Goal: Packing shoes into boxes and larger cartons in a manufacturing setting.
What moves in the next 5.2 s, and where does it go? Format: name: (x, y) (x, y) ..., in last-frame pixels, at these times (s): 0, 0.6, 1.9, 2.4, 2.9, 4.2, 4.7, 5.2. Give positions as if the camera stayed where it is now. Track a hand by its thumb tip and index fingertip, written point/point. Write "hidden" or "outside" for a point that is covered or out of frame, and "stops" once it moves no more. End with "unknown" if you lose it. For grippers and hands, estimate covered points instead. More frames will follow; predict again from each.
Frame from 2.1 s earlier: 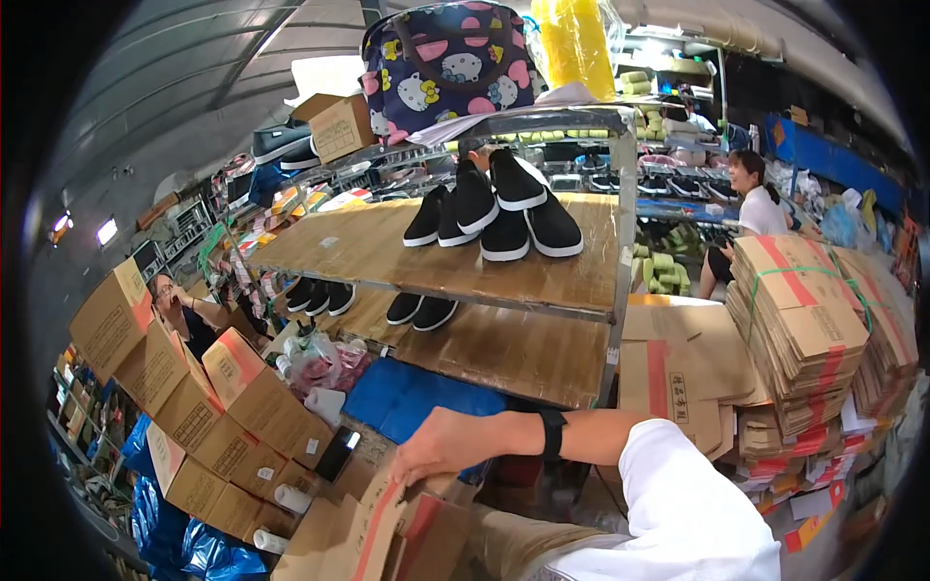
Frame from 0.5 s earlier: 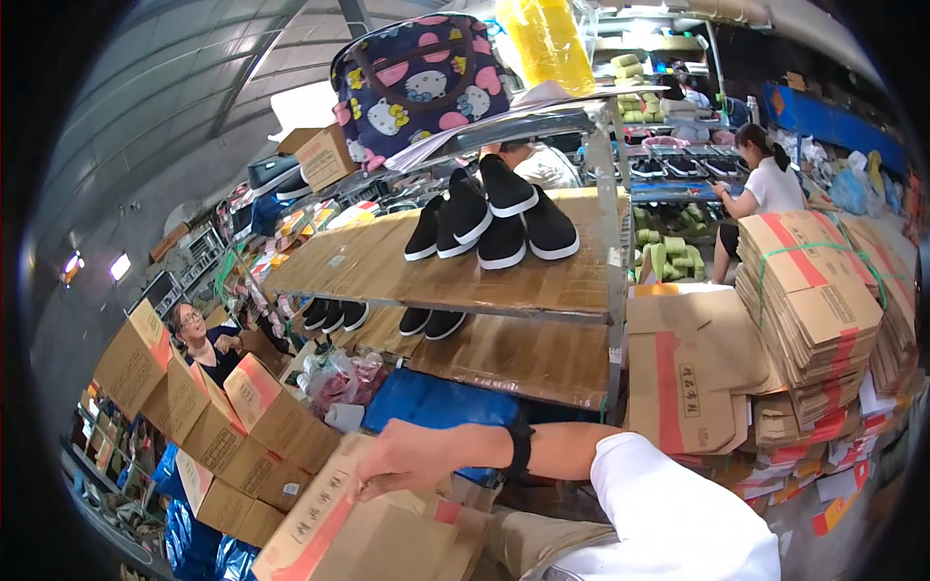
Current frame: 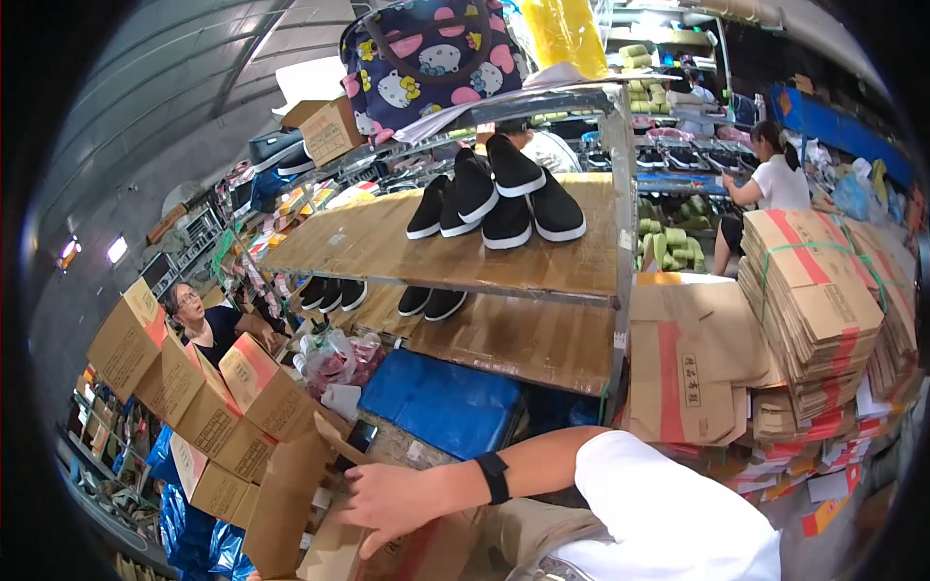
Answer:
brown shoe box with red stripe: (331, 516) (363, 548) (399, 547) (374, 541) (439, 546) (347, 539) (333, 567) (357, 538)
pair of black shoes with grey ridged soles: (432, 302) (432, 302) (432, 302) (432, 302) (446, 287) (440, 441) (401, 486) (350, 543)
right hand: (359, 541)/(341, 511) (362, 526)/(371, 510) (400, 483)/(385, 473) (429, 303)/(434, 281) (428, 283)/(446, 270) (461, 428)/(430, 438) (435, 451)/(413, 468) (377, 518)/(372, 520)

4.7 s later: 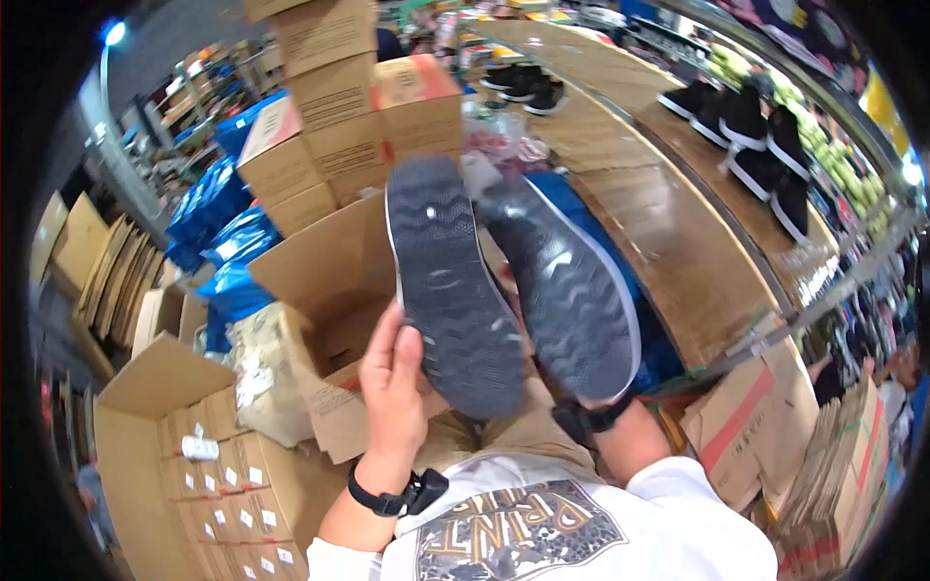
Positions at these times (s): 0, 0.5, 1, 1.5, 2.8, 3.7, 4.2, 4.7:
brown shoe box with red stripe: (356, 320) (401, 305) (430, 285) (419, 271) (422, 298) (417, 313) (399, 315) (382, 323)
pair of black shoes with grey ridged soles: (506, 290) (383, 305) (415, 297) (415, 297) (415, 297) hidden hidden hidden
left hand: (416, 332)/(417, 298) (392, 359)/(408, 328) (352, 349)/(340, 316) (340, 313)/(306, 265) (330, 334)/(297, 305) (367, 373)/(361, 311) (365, 389)/(366, 345) (325, 353)/(307, 331)
right hand: (579, 286)/(530, 283) (437, 301)/(430, 299) (457, 264)/(453, 239) (435, 274)/(430, 261) (454, 260)/(448, 238) (452, 335)/(434, 280) (445, 347)/(424, 294) (452, 331)/(404, 274)

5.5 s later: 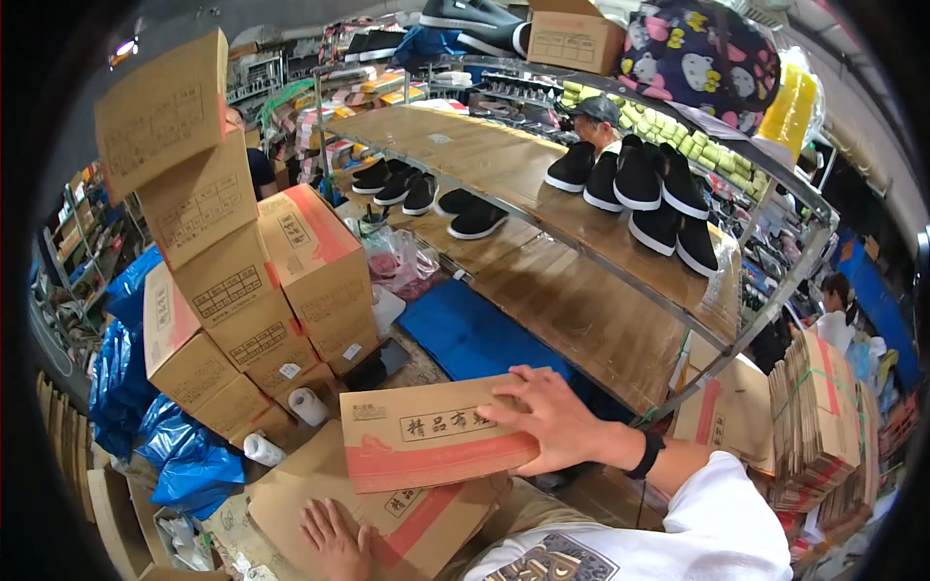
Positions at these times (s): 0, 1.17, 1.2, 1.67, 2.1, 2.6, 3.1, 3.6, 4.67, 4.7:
brown shoe box with red stripe: (439, 431) (425, 445) (429, 440) (428, 434) (431, 443) (432, 441) (423, 430) (426, 431) (475, 236) (459, 209)
right hand: (515, 465)/(483, 409) (472, 476)/(442, 424) (468, 476)/(439, 424) (453, 475)/(421, 422) (462, 480)/(430, 424) (460, 480)/(431, 423) (426, 480)/(413, 412) (429, 474)/(413, 409) (531, 302)/(559, 219) (514, 260)/(544, 184)

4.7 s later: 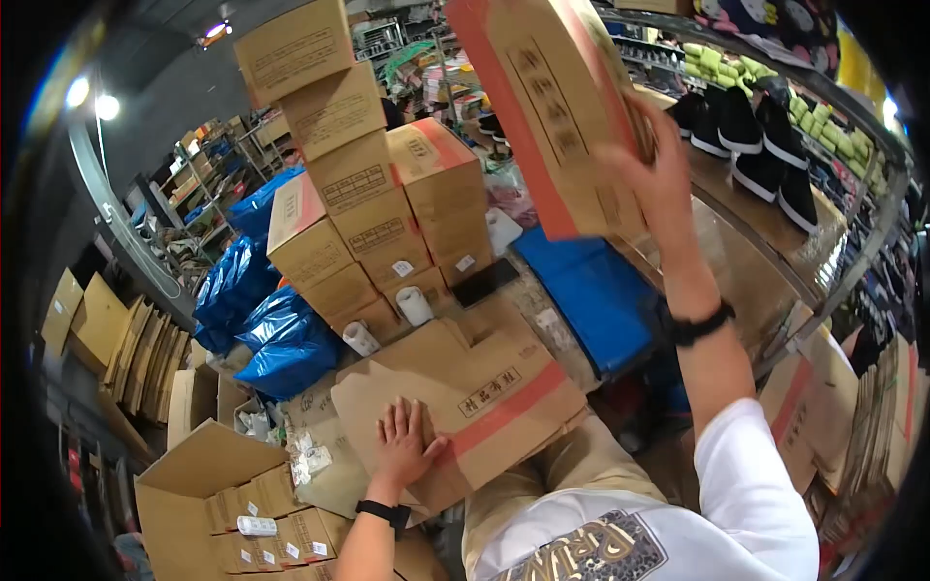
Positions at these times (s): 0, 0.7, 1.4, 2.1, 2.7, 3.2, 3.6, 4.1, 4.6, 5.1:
brown shoe box with red stripe: (552, 113) (444, 124) stops
pair of black slip-on shoes with white rims: (759, 126) (759, 126) (759, 126) (759, 124) (746, 151) (616, 196) (472, 371) (475, 381) (465, 377) (466, 372)
right hand: (598, 154)/(627, 97) (467, 195)/(495, 155) (486, 191)/(490, 168) (699, 106)/(703, 104) (724, 117)/(730, 111) (607, 138)/(623, 146) (451, 349)/(444, 339) (507, 410)/(505, 423) (499, 393)/(488, 389) (508, 382)/(495, 381)

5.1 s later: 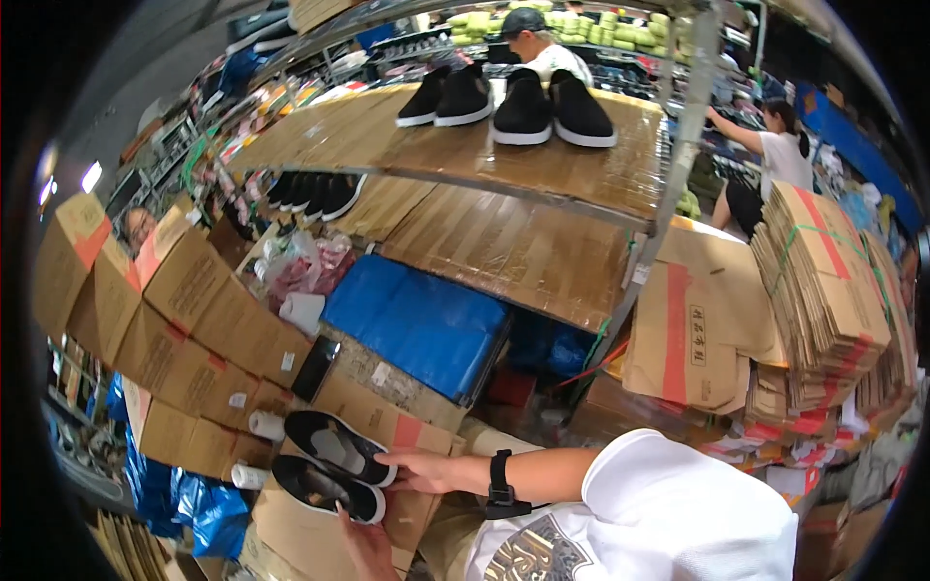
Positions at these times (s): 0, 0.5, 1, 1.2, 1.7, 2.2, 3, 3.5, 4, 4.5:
pair of black slip-on shoes with white rims: (334, 468) (330, 466) (320, 479) (310, 489) (299, 455) (424, 350) (514, 323) (526, 315) (498, 327) (481, 374)
blue plastic mailer bag: (414, 324) (414, 324) (414, 324) (414, 324) (414, 324) (414, 324) (414, 324) (401, 312) (390, 315) (388, 307)
left hand: (338, 509)/(343, 490) (354, 490)/(356, 484) (362, 486)/(361, 481) (329, 500)/(349, 478) (346, 473)/(330, 459) (374, 365)/(360, 354) (432, 340)/(410, 315) (461, 354)/(449, 341) (452, 346)/(446, 343) (416, 348)/(415, 344)
right hand: (376, 455)/(369, 456) (389, 447)/(377, 440) (377, 470)/(350, 444) (372, 496)/(339, 486) (379, 494)/(363, 463) (483, 385)/(469, 354) (562, 359)/(549, 336) (564, 354)/(553, 342) (547, 378)/(531, 354) (519, 410)/(511, 401)

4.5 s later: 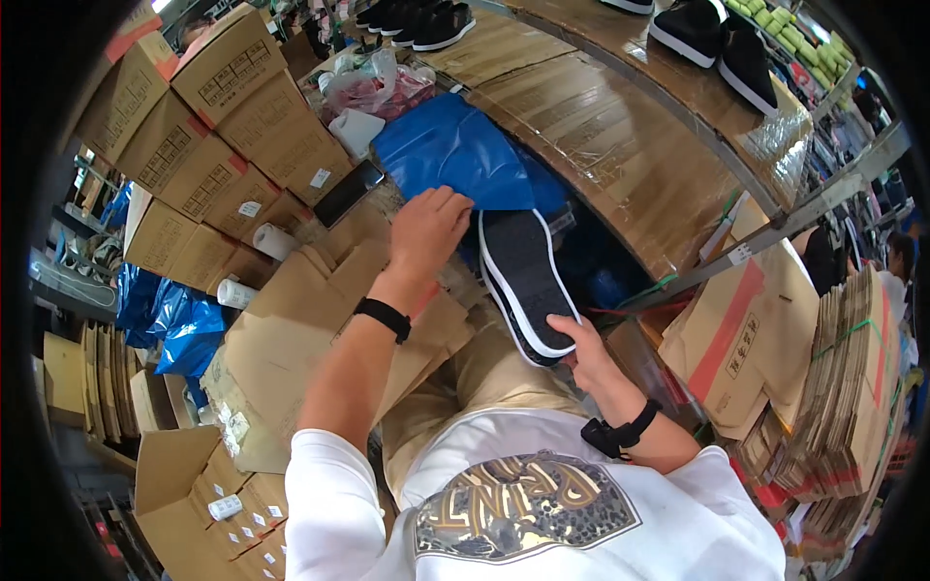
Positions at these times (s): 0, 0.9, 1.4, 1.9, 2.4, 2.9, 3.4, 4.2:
pair of black slip-on shoes with white rims: (523, 269) (496, 263) (508, 269) hidden hidden hidden hidden hidden
blue plastic mailer bag: (453, 157) (462, 178) (460, 190) (468, 202) (461, 209) (463, 226) (464, 211) (141, 389)
left hand: (466, 212)/(467, 207) (458, 284)/(434, 279) (482, 308)/(475, 315) (480, 316)/(486, 329) (459, 321)/(473, 322) (426, 331)/(437, 306) (417, 238)/(422, 246) (352, 457)/(363, 443)
right hand: (546, 325)/(539, 310) (507, 279)/(497, 275) (513, 233)/(509, 223) (496, 234)/(488, 221) (462, 311)/(459, 301) (611, 382)/(608, 375) (508, 221)/(506, 226) (176, 386)/(157, 373)

